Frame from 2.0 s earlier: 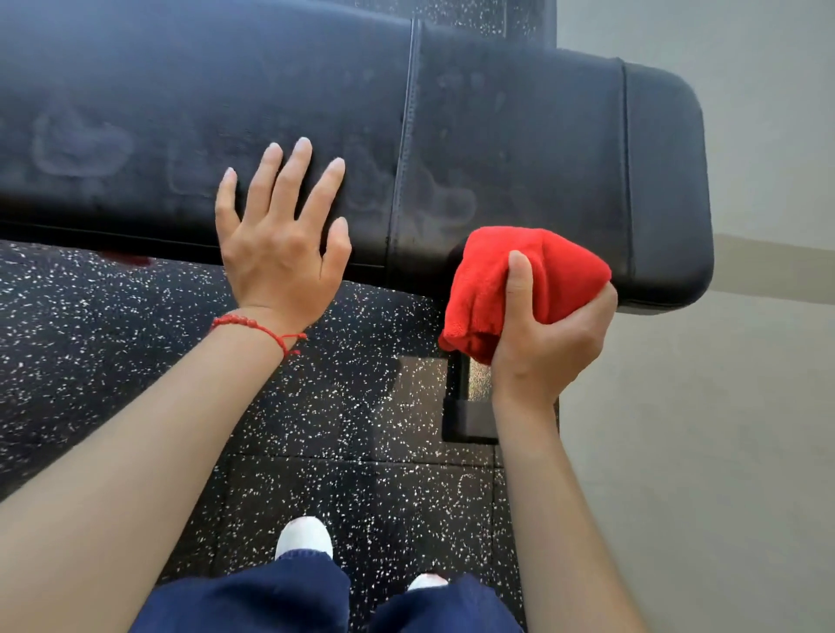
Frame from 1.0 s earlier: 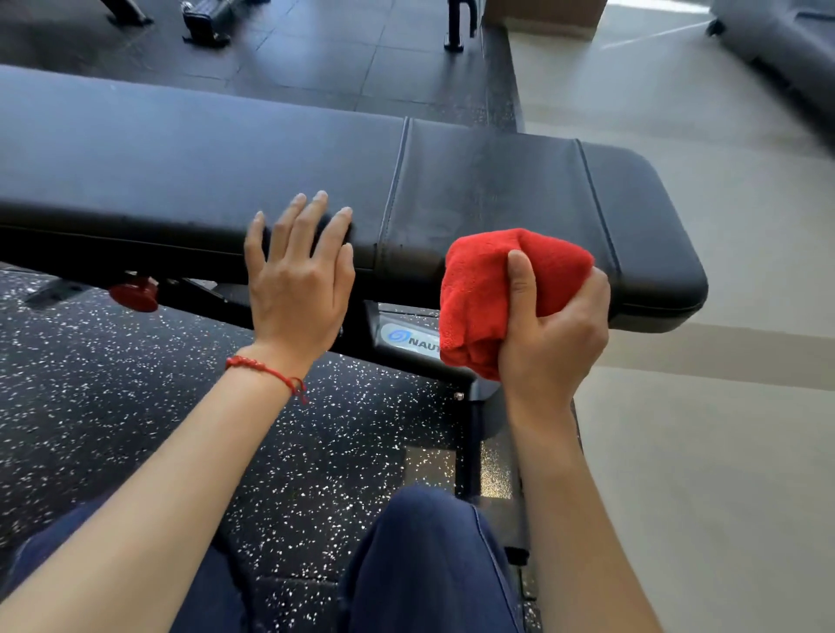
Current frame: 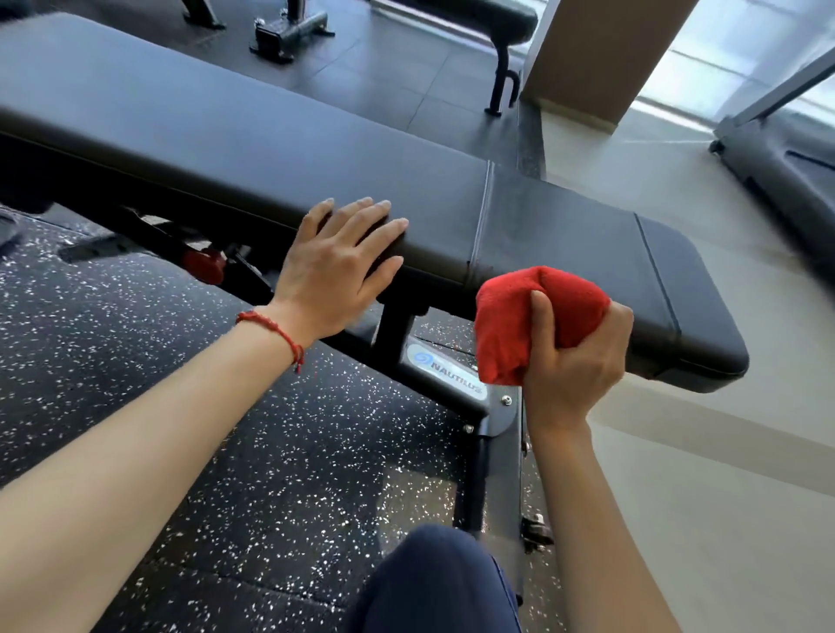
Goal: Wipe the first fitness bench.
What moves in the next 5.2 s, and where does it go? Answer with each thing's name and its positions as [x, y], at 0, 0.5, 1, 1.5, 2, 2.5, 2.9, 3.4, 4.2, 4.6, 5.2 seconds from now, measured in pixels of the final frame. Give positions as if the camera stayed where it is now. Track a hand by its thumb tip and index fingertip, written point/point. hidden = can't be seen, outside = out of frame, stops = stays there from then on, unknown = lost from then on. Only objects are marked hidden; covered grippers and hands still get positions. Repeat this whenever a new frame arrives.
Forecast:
red cleaning cloth: [535, 320] [459, 308] [372, 267] [249, 222] [232, 227] [153, 204] [41, 169] [81, 185] [66, 193] [61, 203] [70, 242]
left hand: [393, 247]/[392, 218] [288, 204]/[287, 177] [252, 174]/[256, 157] [156, 127]/[162, 114] [82, 121]/[98, 106] outside outside outside outside outside outside
right hand: [548, 284]/[575, 299] [457, 276]/[501, 280] [363, 233]/[422, 242] [237, 175]/[298, 202] [206, 186]/[283, 219] [138, 170]/[199, 185] [23, 127]/[87, 141] [62, 146]/[115, 161] [47, 157]/[99, 161] [35, 160]/[111, 173] [35, 189]/[125, 204]

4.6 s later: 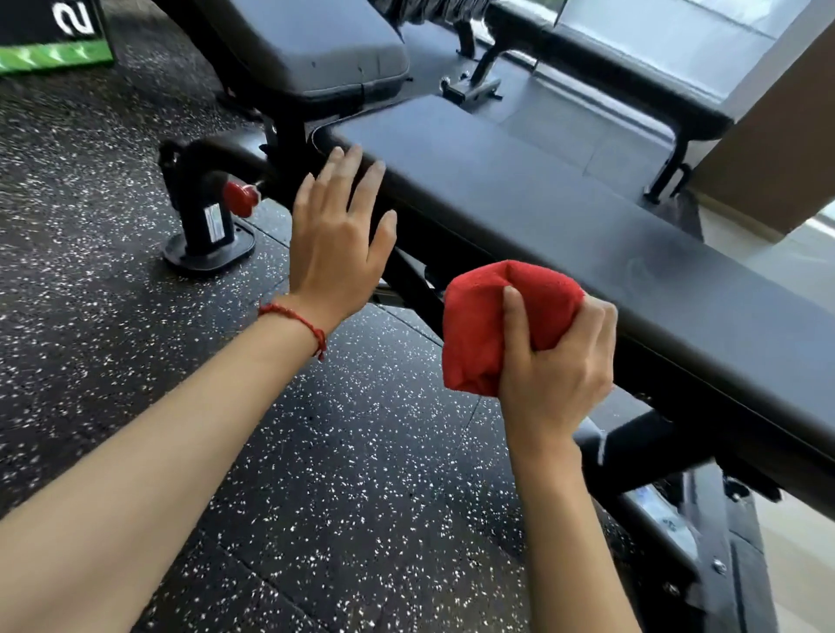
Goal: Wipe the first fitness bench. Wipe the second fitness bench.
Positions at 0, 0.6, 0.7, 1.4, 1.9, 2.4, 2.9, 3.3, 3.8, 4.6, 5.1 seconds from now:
red cleaning cloth: [506, 321] [561, 390] [585, 396] hidden hidden hidden hidden hidden outside outside outside
left hand: [388, 207]/[374, 165] [411, 327]/[383, 285] [412, 337]/[378, 298] unknown
right hand: [519, 283]/[561, 300] [567, 336]/[595, 349] [592, 336]/[613, 351] unknown

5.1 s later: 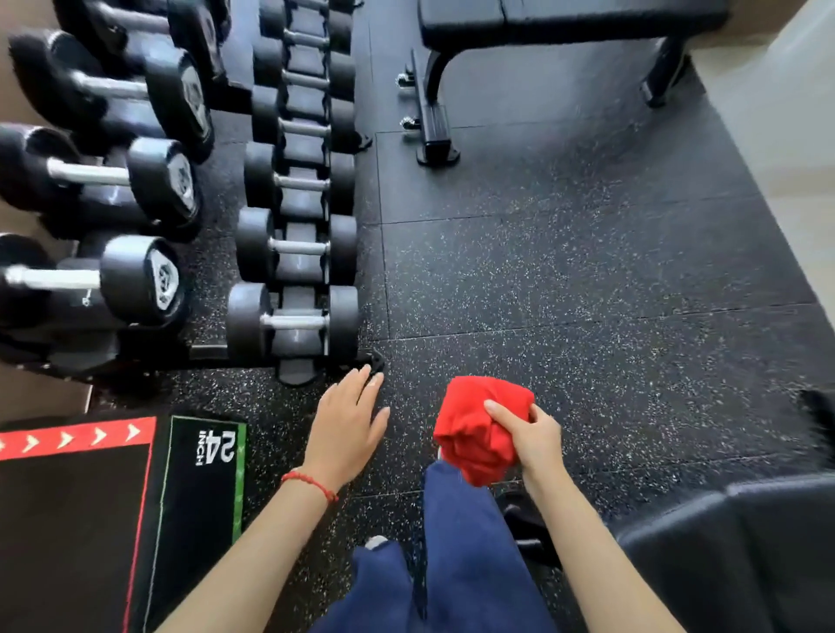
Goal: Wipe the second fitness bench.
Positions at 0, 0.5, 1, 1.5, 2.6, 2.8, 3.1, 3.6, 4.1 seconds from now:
red cleaning cloth: [481, 424] [557, 290] [551, 138] [577, 51] outside outside outside outside [442, 12]
left hand: [384, 408]/[372, 387] [474, 266]/[460, 256] [482, 116]/[469, 118] [512, 31]/[498, 37] outside outside outside outside/[426, 1] [427, 23]/[419, 29]
right hand: [483, 404]/[496, 398] [562, 270]/[571, 270] [553, 123]/[564, 127] [577, 40]/[585, 42] outside outside outside outside [438, 7]/[443, 8]

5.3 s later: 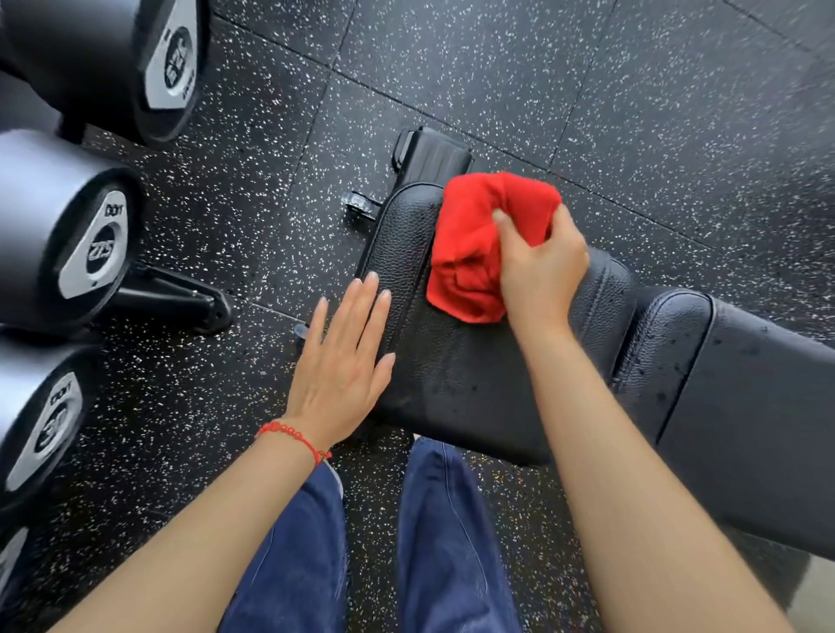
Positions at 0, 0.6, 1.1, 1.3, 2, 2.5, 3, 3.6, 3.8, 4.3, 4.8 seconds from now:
red cleaning cloth: [487, 241] [474, 373] [508, 328] [508, 384] [525, 369] [581, 306] [542, 438] [592, 357] [576, 440] [673, 408] [654, 451]
left hand: [385, 346]/[377, 288] [387, 344]/[379, 289] [420, 358]/[413, 299] [433, 361]/[426, 304] [443, 320]/[434, 264] [446, 320]/[437, 266] [466, 346]/[475, 296] [502, 375]/[508, 324] [502, 375]/[508, 324] [582, 379]/[583, 331] [581, 378]/[585, 329]
right hand: [499, 208]/[518, 219] [479, 344]/[496, 338] [522, 304]/[536, 316] [523, 361]/[535, 370] [543, 350]/[554, 360] [602, 274]/[617, 294] [564, 422]/[569, 428] [617, 337]/[627, 347] [597, 422]/[598, 422] [697, 383]/[702, 392] [675, 432]/[682, 428]

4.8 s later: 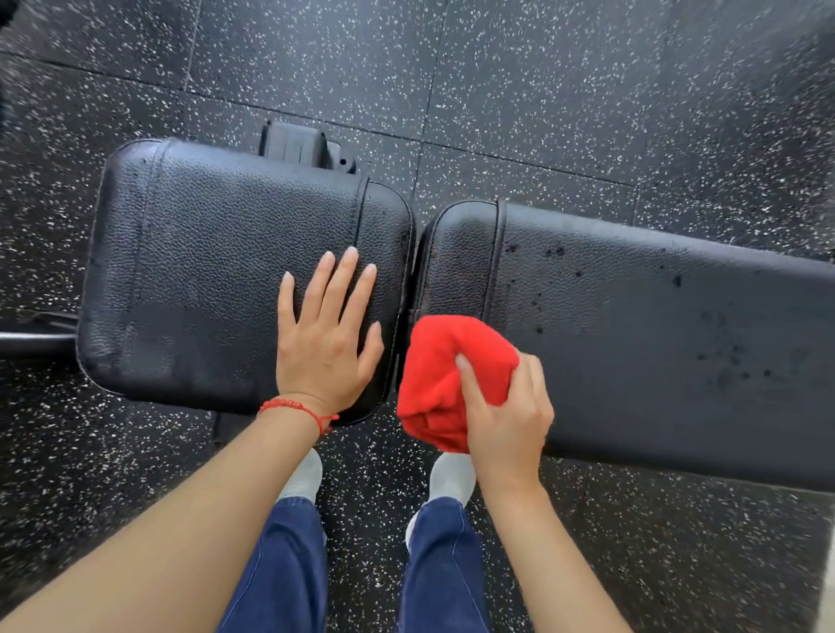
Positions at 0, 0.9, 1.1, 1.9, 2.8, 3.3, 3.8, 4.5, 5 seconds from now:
red cleaning cloth: [453, 380] [533, 380] [543, 324] [553, 400] [666, 434] [690, 268] [694, 426] [733, 427] [769, 335]
left hand: [371, 316]/[364, 262] [381, 318]/[370, 269] [463, 326]/[460, 274] [466, 325]/[460, 273] [584, 362]/[575, 312] [601, 343]/[596, 291] [602, 342]/[596, 291] [601, 340]/[593, 295] [658, 356]/[657, 314]
right hand: [464, 352]/[489, 349] [547, 348]/[562, 361] [554, 285]/[573, 300] [569, 371]/[585, 380] [683, 411]/[692, 400] [715, 233]/[733, 240] [707, 398]/[717, 390] [757, 403]/[760, 408] [795, 307]/[803, 319]

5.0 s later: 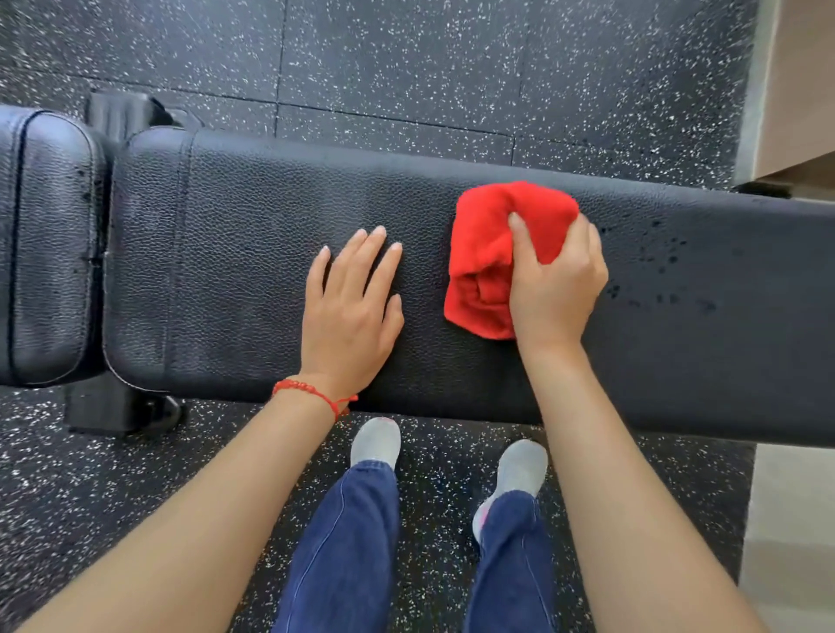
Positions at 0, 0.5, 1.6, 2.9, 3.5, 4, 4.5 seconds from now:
red cleaning cloth: [506, 255] [516, 359] [591, 303] [670, 314] [722, 268] [727, 390] [757, 260]
left hand: [390, 288]/[390, 242] [392, 287]/[390, 240] [477, 304]/[476, 256] [560, 304]/[562, 257] [614, 306]/[614, 255] stops
right hand: [516, 218]/[543, 234] [529, 326]/[548, 343] [605, 262]/[622, 283] [693, 281]/[703, 299] [751, 227]/[756, 244] [749, 360]/[751, 374] [788, 224]/[797, 243]

